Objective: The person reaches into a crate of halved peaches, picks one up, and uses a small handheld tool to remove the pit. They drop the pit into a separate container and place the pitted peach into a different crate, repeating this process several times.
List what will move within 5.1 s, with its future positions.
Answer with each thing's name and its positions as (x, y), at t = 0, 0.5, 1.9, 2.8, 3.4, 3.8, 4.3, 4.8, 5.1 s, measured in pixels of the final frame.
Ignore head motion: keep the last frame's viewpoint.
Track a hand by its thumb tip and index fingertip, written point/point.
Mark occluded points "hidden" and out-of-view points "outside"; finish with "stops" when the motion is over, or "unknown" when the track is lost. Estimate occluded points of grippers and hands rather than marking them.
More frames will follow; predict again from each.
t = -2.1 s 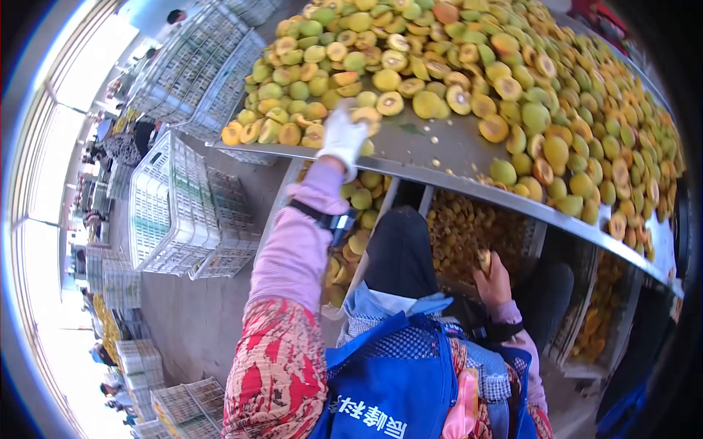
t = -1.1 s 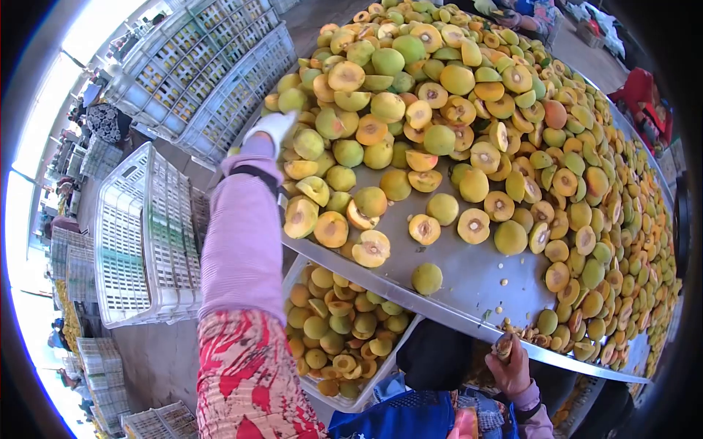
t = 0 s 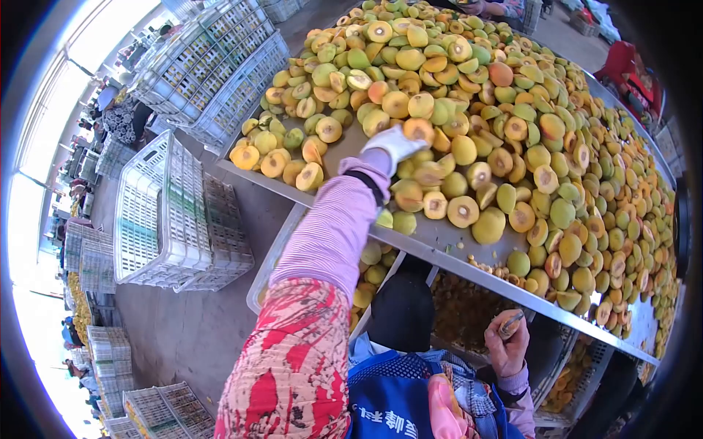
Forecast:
small pitting tool: (510, 326) (511, 345) (492, 337) (482, 328) (474, 322) (469, 329) (466, 328) (461, 332) (474, 335)
orange-yellow peach half: hidden hidden (474, 302) (478, 313) (475, 310) (473, 323) (470, 320) (471, 324) (483, 329)
brown peach pit: hidden hidden (474, 303) (479, 314) (476, 312) (472, 322) (467, 319) (468, 323) hidden
left hand: (427, 145)/(406, 134) (406, 138)/(389, 130) (470, 297)/(483, 286) (474, 292)/(486, 296) (466, 286)/(481, 291) (484, 296)/(485, 310) (478, 297)/(478, 301) (478, 302)/(479, 308) (487, 314)/(488, 311)
right hand: (488, 331)/(497, 325) (492, 351)/(503, 347) (480, 348)/(492, 334) (474, 338)/(481, 332) (467, 333)/(472, 327) (459, 343)/(465, 333) (457, 350)/(457, 339) (449, 353)/(446, 341) (462, 346)/(466, 332)

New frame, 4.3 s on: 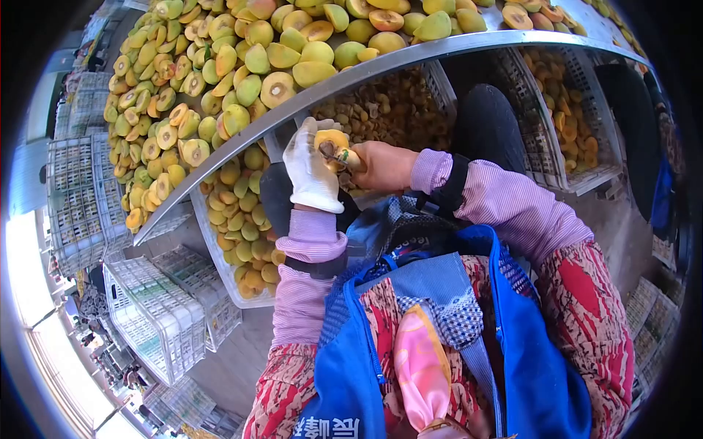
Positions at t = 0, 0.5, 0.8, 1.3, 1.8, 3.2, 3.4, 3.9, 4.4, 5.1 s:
small pitting tool: (345, 157) (339, 165) (353, 154) (357, 166) (349, 169) (386, 126) hidden hidden hidden hidden
orange-yellow peach half: (331, 146) (327, 148) (347, 140) (351, 150) (342, 152) (302, 144) (194, 222) hidden hidden hidden
brown peach pit: (327, 148) (323, 151) hidden hidden hidden (379, 119) hidden hidden hidden hidden
left hand: (304, 122)/(321, 124) (296, 125)/(319, 128) (317, 124)/(337, 120) (340, 124)/(353, 136) (324, 122)/(342, 132) (269, 142)/(288, 121) (213, 214)/(188, 210) (289, 236)/(278, 226) (236, 210)/(227, 205) (286, 258)/(278, 256)
right hand: (358, 183)/(354, 174) (348, 195)/(341, 186) (346, 176)/(346, 160) (356, 192)/(372, 180) (356, 186)/(366, 179) (383, 149)/(395, 141) (391, 145)/(400, 134) (399, 179)/(393, 164) (386, 166)/(380, 157) (409, 165)/(404, 154)

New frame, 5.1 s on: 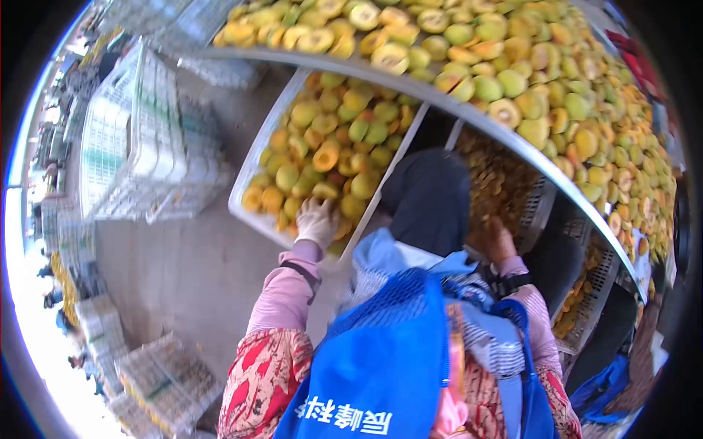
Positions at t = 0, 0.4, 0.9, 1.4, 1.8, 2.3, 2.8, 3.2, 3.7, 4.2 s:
small pitting tool: hidden hidden (515, 199) (533, 202) (533, 202) (523, 208) (532, 216) (510, 216) (509, 213) (504, 216)
pale yellow peach half: (390, 58) (390, 58) (433, 60) (495, 180) (498, 184) (483, 197) (481, 181) (481, 187) stops
left hand: (336, 212)/(329, 203) (432, 71)/(427, 52) (472, 52)/(470, 59) (526, 171)/(523, 168) (534, 183)/(527, 176) (514, 186)/(512, 186) (508, 179)/(513, 174) (507, 180)/(512, 179) (502, 160)/(517, 186) (506, 159)/(518, 191)
right hand: (479, 235)/(480, 224) (465, 247)/(468, 238) (507, 213)/(505, 211) (525, 206)/(521, 207) (520, 203)/(520, 202) (508, 213)/(512, 206) (519, 227)/(521, 220) (504, 226)/(505, 225) (502, 226)/(509, 222) (499, 234)/(505, 223)

